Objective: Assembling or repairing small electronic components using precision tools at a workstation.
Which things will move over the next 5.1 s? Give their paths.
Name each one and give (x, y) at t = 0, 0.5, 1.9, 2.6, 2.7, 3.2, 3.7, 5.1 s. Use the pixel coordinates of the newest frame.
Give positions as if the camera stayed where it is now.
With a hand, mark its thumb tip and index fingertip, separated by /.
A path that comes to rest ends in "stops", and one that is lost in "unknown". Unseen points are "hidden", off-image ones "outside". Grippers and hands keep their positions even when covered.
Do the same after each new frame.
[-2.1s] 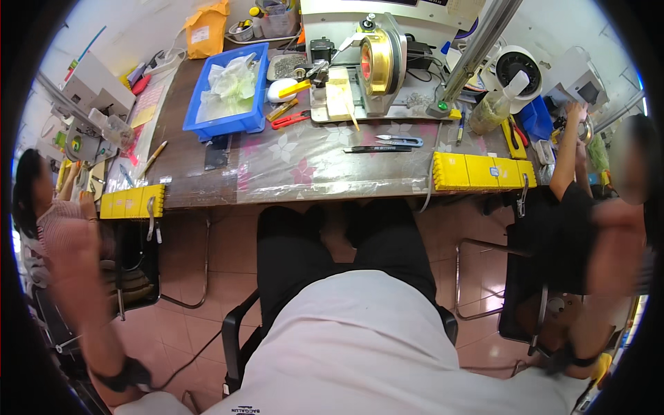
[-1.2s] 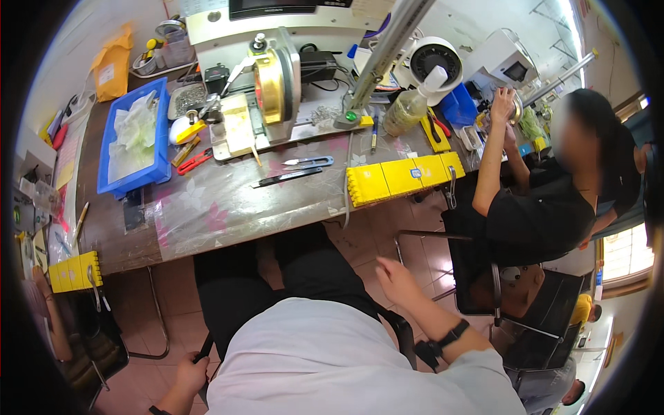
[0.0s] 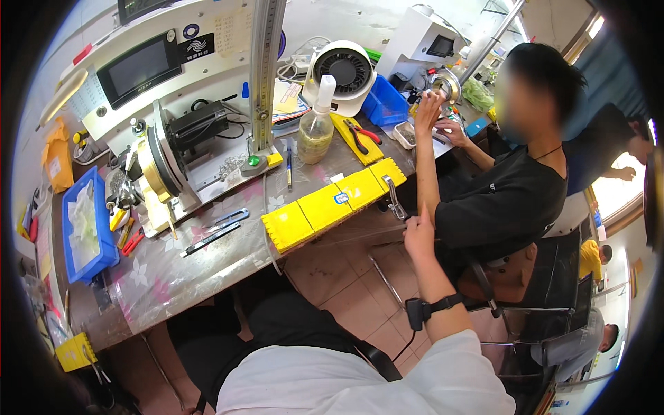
grey cable: (270, 252) (270, 252) (270, 252) (270, 252) (270, 252) (261, 250) (274, 245) (282, 246)
left hand: (197, 414)/(199, 413) (197, 411)/(198, 411) (174, 373)/(173, 375) (182, 375)/(180, 381) (182, 374)/(180, 380) stops
right hand: (408, 217)/(419, 201) (396, 214)/(391, 209) (349, 321)/(351, 318) (347, 309)/(353, 309) (346, 310)/(353, 308) (276, 272)/(286, 274) (285, 267)/(294, 271) (343, 312)/(356, 302)

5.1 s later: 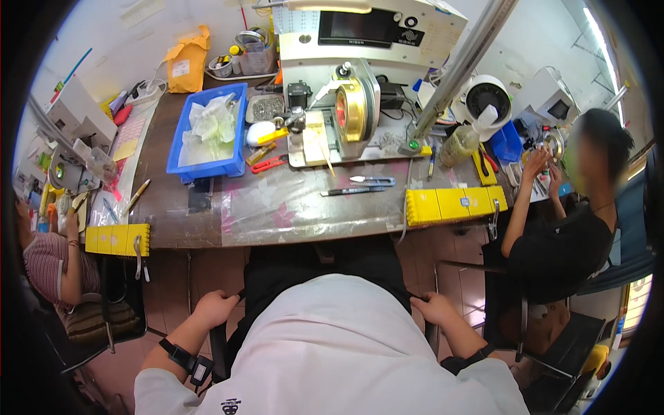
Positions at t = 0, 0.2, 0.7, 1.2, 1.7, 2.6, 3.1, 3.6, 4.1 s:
black tweezers: (353, 191) (353, 191) (353, 191) (353, 191) (353, 191) (353, 191) (353, 191) (345, 195) (350, 207)
black chair with armrests: (219, 336) (222, 337) (224, 311) (213, 317) (213, 306) hidden hidden hidden hidden
left hand: (234, 298)/(225, 302) (238, 312)/(231, 312) (230, 310)/(228, 309) (224, 296)/(224, 295) (221, 285)/(223, 287) (242, 273)/(239, 273) (252, 277)/(248, 278) (281, 193)/(281, 194) (307, 221)/(305, 221)
right hand: (415, 299)/(426, 296) (416, 303)/(419, 307) (415, 296)/(415, 292) (412, 286)/(411, 283) (410, 268)/(411, 263) (395, 261)/(400, 262) (395, 262)/(401, 262) (362, 204)/(361, 193) (361, 211)/(364, 204)

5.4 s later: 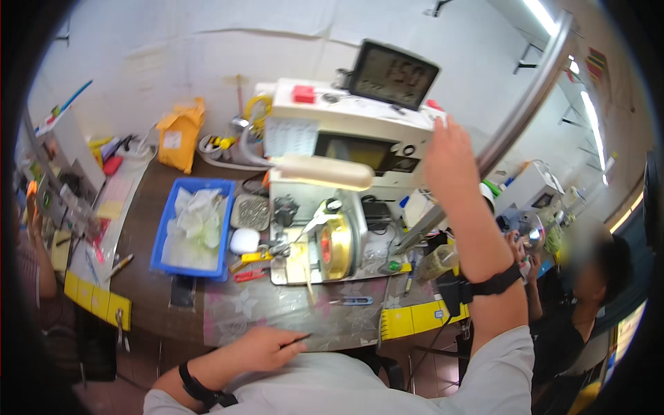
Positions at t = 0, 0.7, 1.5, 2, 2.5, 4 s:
black tweezers: (295, 341) (286, 294) (353, 311) (352, 310) (352, 294) (349, 290)
white-handled metal blade tool: hidden (490, 272) (394, 318) (389, 296) (388, 290) (371, 286)
left hand: (303, 349)/(306, 337) (288, 305)/(287, 303) (361, 318)/(360, 321) (357, 300)/(366, 306) (354, 298)/(359, 302) (349, 295)/(355, 300)
right hand: (434, 147)/(439, 123) (481, 301)/(486, 282) (394, 327)/(382, 321) (393, 309)/(383, 306) (391, 298)/(387, 296) (380, 292)/(378, 286)

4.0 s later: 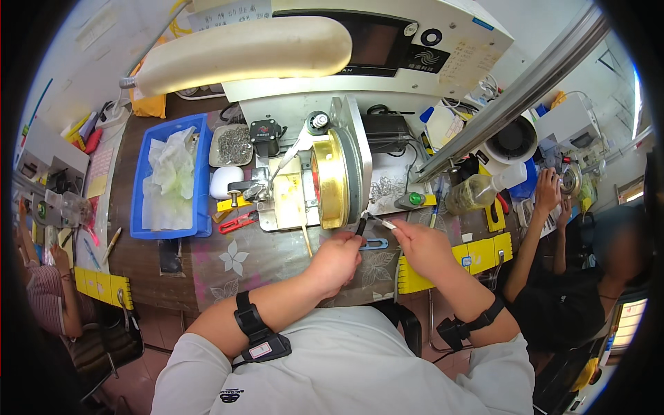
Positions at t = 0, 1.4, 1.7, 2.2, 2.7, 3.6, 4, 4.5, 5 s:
black tweezers: (360, 229) (360, 230) (360, 228) (360, 230) (379, 246) (361, 250) (361, 229) (361, 228) (377, 247)
white-handled metal blade tool: (387, 224) (383, 230) (384, 224) (385, 225) (426, 231) (405, 225) (384, 224) (382, 224) (422, 234)
left hand: (359, 238)/(366, 243) (359, 239)/(367, 244) (358, 238)/(367, 243) (359, 239)/(368, 246) (373, 258)/(384, 261) (369, 242)/(377, 253) (361, 238)/(369, 247) (361, 237)/(368, 248) (369, 255)/(381, 266)
right hand: (397, 233)/(395, 223) (392, 237)/(392, 228) (393, 233)/(393, 224) (393, 234)/(393, 223) (426, 244)/(424, 229) (413, 235)/(415, 222) (392, 236)/(390, 225) (390, 234)/(390, 221) (424, 245)/(424, 228)

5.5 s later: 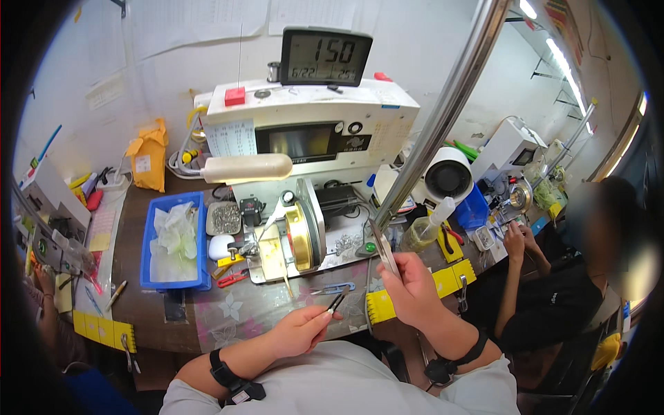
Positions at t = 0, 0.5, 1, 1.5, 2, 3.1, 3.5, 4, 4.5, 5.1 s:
black tweezers: (334, 305) (320, 316) (327, 319) (360, 312) (390, 282) (398, 278) (398, 275) (392, 264) (396, 280) (391, 277)
white-handled metal blade tool: (386, 254) (387, 82) hidden hidden hidden hidden hidden hidden hidden hidden
left hand: (328, 313)/(341, 320) (315, 331)/(324, 326) (328, 331)/(331, 327) (350, 331)/(360, 312) (291, 324)/(295, 319) (99, 162)/(79, 139) (118, 198)/(109, 190) (221, 307)/(219, 304) (257, 321)/(252, 325) (231, 311)/(230, 326)
right hand: (385, 271)/(384, 258) (390, 96)/(398, 90) (385, 179)/(390, 165) (344, 332)/(337, 325) (388, 293)/(386, 287) (406, 269)/(406, 268) (399, 275)/(400, 272) (389, 277)/(391, 273) (402, 272)/(401, 273) (400, 272)/(400, 271)

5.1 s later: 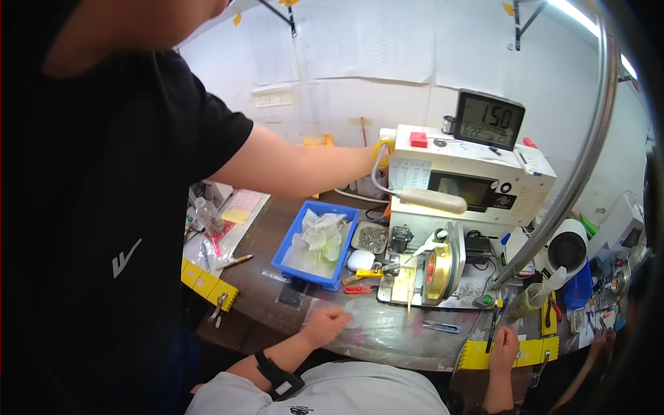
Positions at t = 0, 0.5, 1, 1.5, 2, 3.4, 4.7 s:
left hand: (349, 315)/(339, 327) (363, 336)/(350, 341) (364, 335)/(352, 340) (360, 331)/(349, 337) (127, 243)/(138, 227) (398, 313)/(395, 309) (414, 304)/(422, 283)

